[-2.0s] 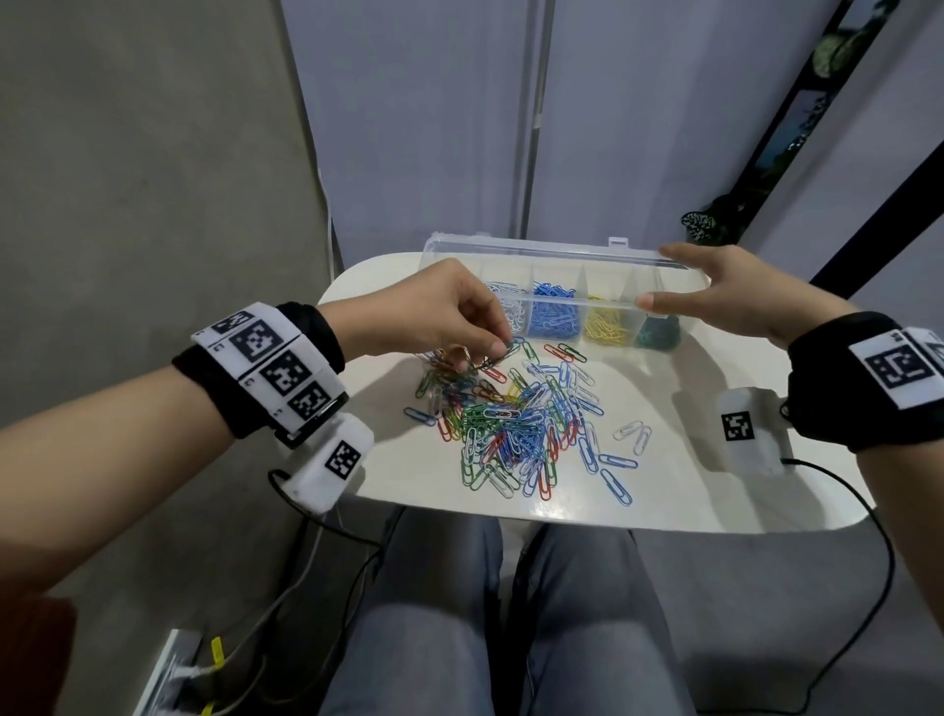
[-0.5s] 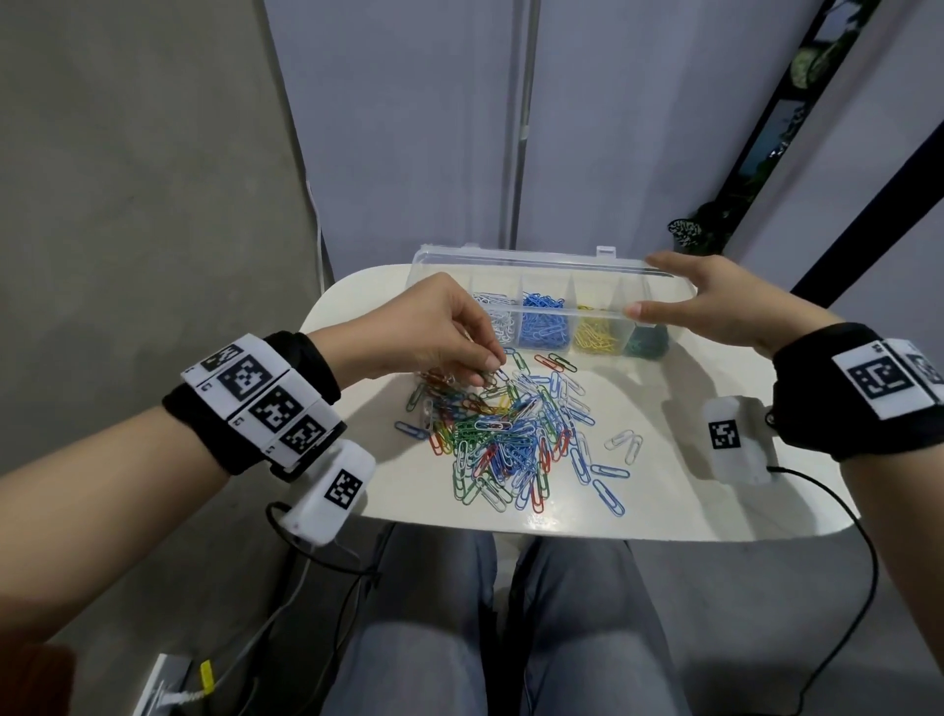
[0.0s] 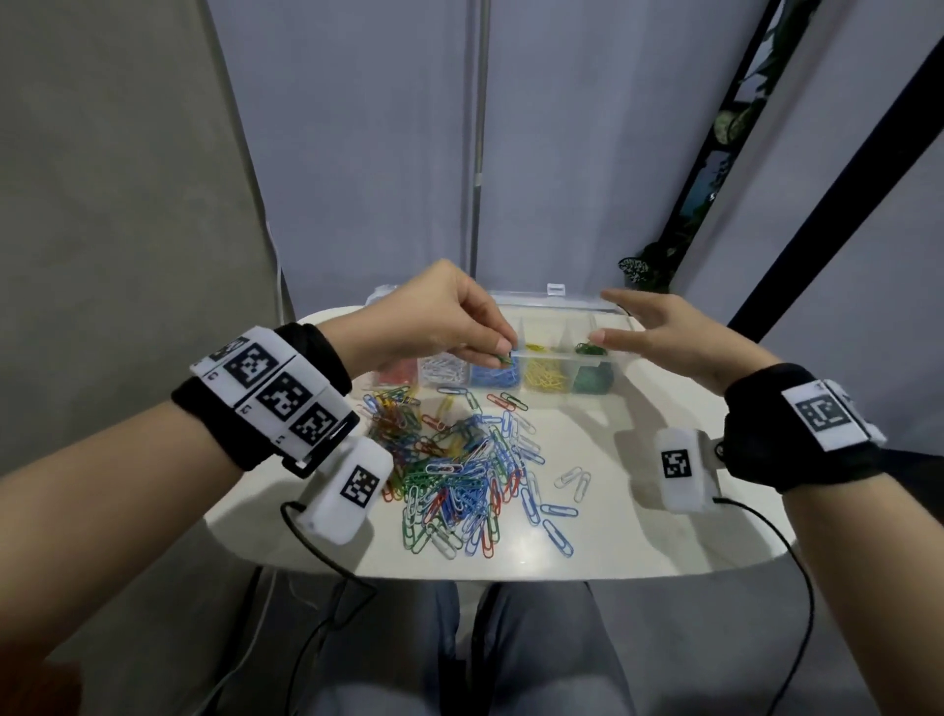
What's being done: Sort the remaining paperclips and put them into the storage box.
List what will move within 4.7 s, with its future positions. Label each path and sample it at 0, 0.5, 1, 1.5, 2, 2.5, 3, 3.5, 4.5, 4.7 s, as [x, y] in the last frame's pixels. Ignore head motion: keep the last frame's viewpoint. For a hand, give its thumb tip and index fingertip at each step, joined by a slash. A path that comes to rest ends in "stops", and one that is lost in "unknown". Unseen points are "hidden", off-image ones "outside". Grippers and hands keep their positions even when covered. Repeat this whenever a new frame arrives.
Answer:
small bunch of green paperclips: hidden hidden hidden hidden hidden hidden [432, 441] [455, 382] [594, 347] [594, 347]
left hand: [504, 352]/[510, 346] [599, 338]/[607, 326] [488, 406]/[503, 380] [449, 424]/[449, 423] [425, 468]/[435, 462] [434, 443]/[447, 422] [423, 448]/[435, 433] [449, 398]/[442, 392] [605, 319]/[590, 311] [566, 334]/[564, 321]
right hand: [588, 339]/[603, 292] [626, 364]/[623, 338] [612, 358]/[612, 326] [612, 342]/[636, 326] [608, 343]/[629, 318] [608, 344]/[629, 317] [608, 345]/[631, 317] [609, 344]/[631, 314] [630, 335]/[628, 310] [632, 337]/[628, 312]

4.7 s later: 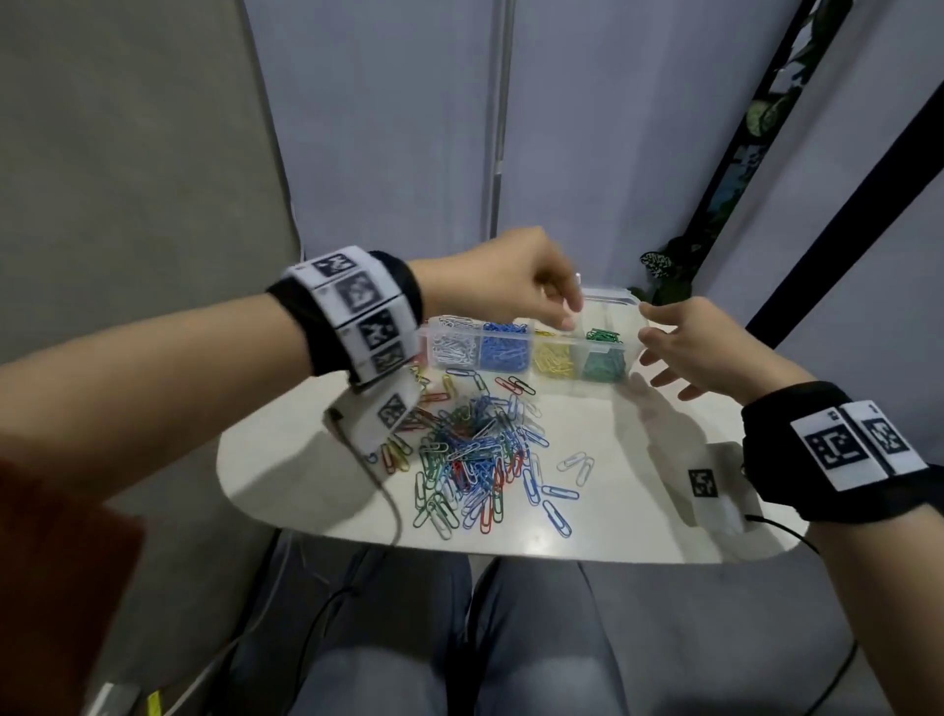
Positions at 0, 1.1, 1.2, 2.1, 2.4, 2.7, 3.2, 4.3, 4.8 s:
linked green paperclips: hidden [438, 464] [436, 466] [472, 375] [556, 303] [600, 309] [603, 336] hidden hidden
left hand: [573, 320]/[571, 307] [425, 473]/[450, 456] [426, 478]/[449, 462] [476, 362]/[472, 358] [550, 300]/[544, 300] [595, 306]/[590, 296] [607, 304]/[600, 290] [469, 404]/[464, 392] [478, 404]/[481, 405]

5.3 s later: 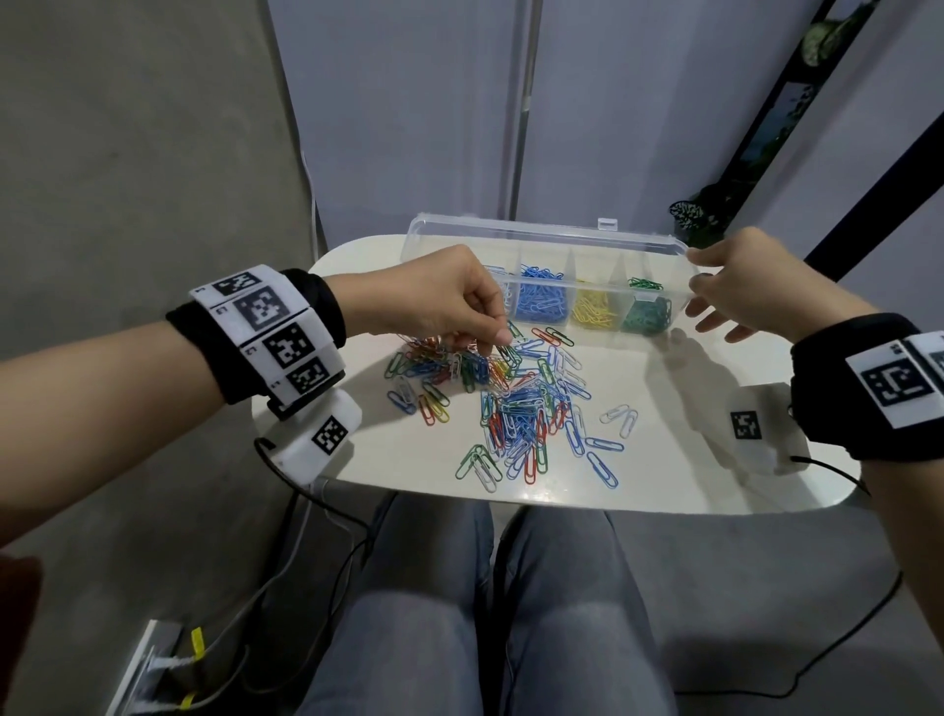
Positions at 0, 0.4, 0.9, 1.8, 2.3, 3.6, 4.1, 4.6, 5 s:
green paperclip: [507, 350] [502, 340] [526, 326] [602, 258] hidden hidden hidden hidden hidden
green paperclip: hidden hidden hidden hidden hidden [513, 374] [517, 354] [510, 370] [518, 370]
left hand: [507, 342]/[497, 345] [501, 329]/[492, 335] [523, 304]/[512, 317] [519, 340]/[515, 333] [415, 220]/[396, 208] [415, 241]/[415, 212] stops
right hand: [702, 278]/[691, 250] [705, 277]/[692, 249] [696, 261]/[693, 259] [604, 262]/[605, 257] [645, 245]/[653, 236] [530, 373]/[504, 371] [522, 352]/[525, 353] [518, 379]/[497, 365] [521, 377]/[523, 369]

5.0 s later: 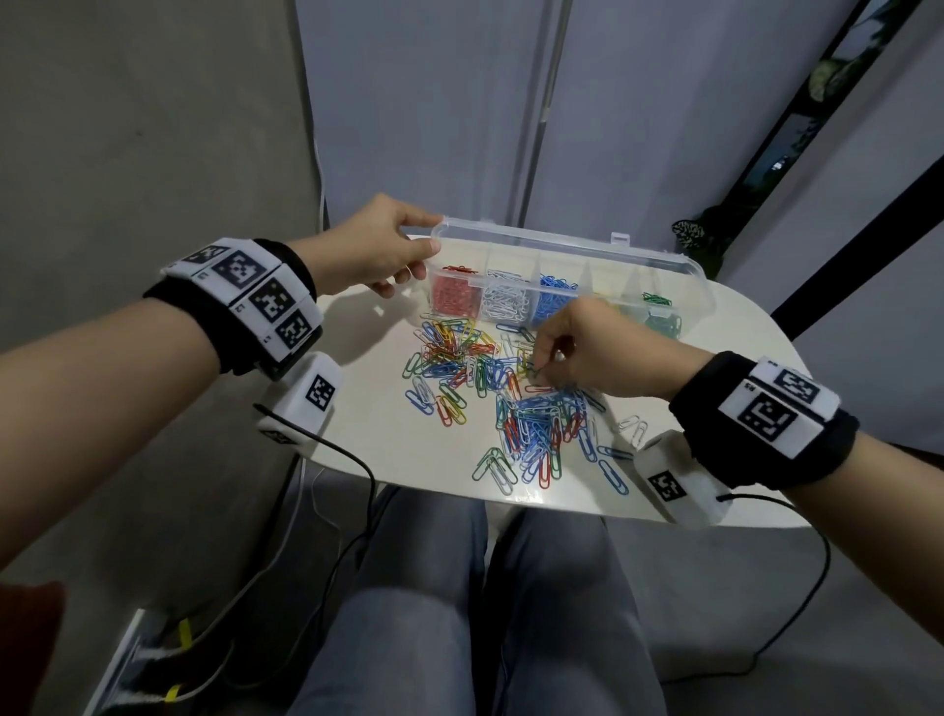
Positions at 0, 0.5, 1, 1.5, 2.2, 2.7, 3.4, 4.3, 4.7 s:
small bunch of blue paperclips: hidden hidden hidden hidden [537, 365] [557, 350] [559, 353] hidden hidden
right hand: [537, 384]/[539, 376] [669, 271]/[671, 266] [642, 501]/[633, 432] [557, 373]/[536, 366] [545, 373]/[547, 364] [563, 354]/[566, 355] [563, 352]/[572, 352] [575, 239]/[589, 235] [547, 403]/[528, 358]

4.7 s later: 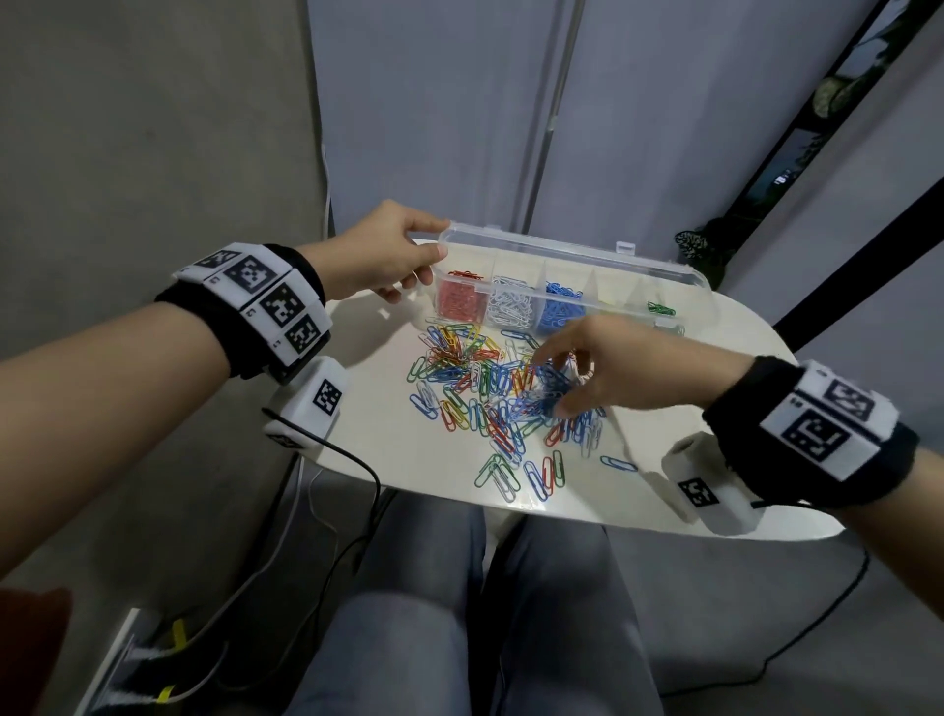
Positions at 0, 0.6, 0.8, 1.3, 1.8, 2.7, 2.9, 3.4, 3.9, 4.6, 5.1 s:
blue paperclip: hidden [555, 366] [563, 335] [598, 274] hidden hidden hidden hidden hidden hidden hidden
blue paperclip: hidden hidden hidden hidden hidden [568, 382] [581, 311] hidden hidden hidden hidden
small bunch of blue paperclips: hidden hidden hidden hidden hidden hidden hidden hidden hidden [571, 389] [593, 251]
right hand: [550, 410]/[532, 365] [566, 370]/[561, 362] [575, 347]/[571, 332] [598, 255]/[604, 239] [566, 344]/[543, 339] [581, 383]/[573, 382] [577, 320]/[586, 314] [598, 266]/[596, 256] [584, 445]/[560, 388] [583, 391]/[580, 397] [589, 263]/[599, 256]

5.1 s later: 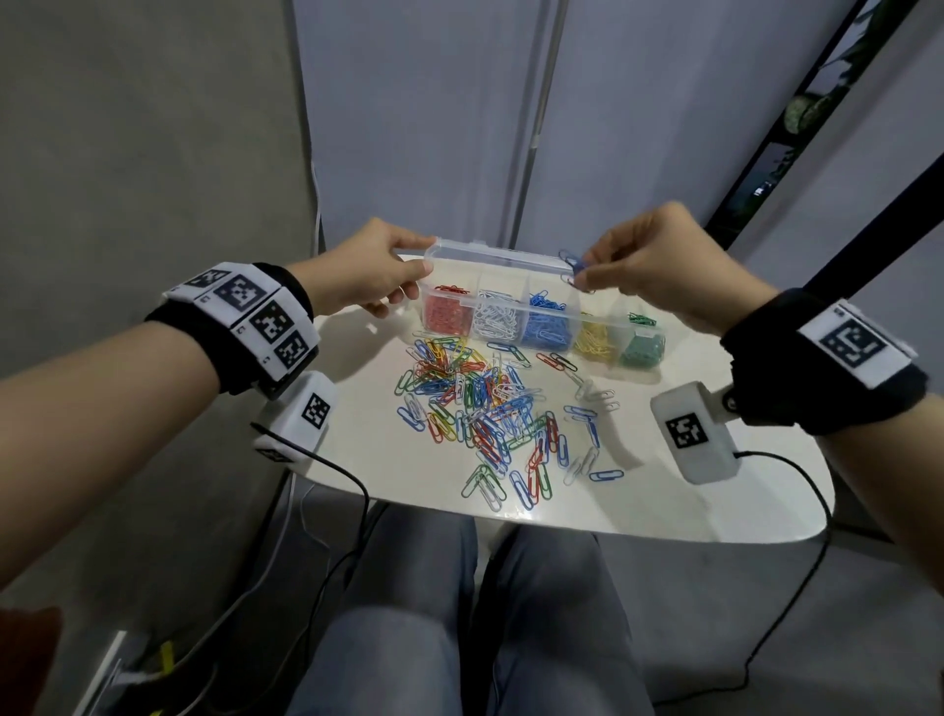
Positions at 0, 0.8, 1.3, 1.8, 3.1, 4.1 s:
right hand: [569, 277]/[579, 270] [584, 432]/[564, 399] [593, 406]/[570, 382] [605, 397]/[601, 403] [609, 371]/[606, 365] [577, 384]/[572, 389]

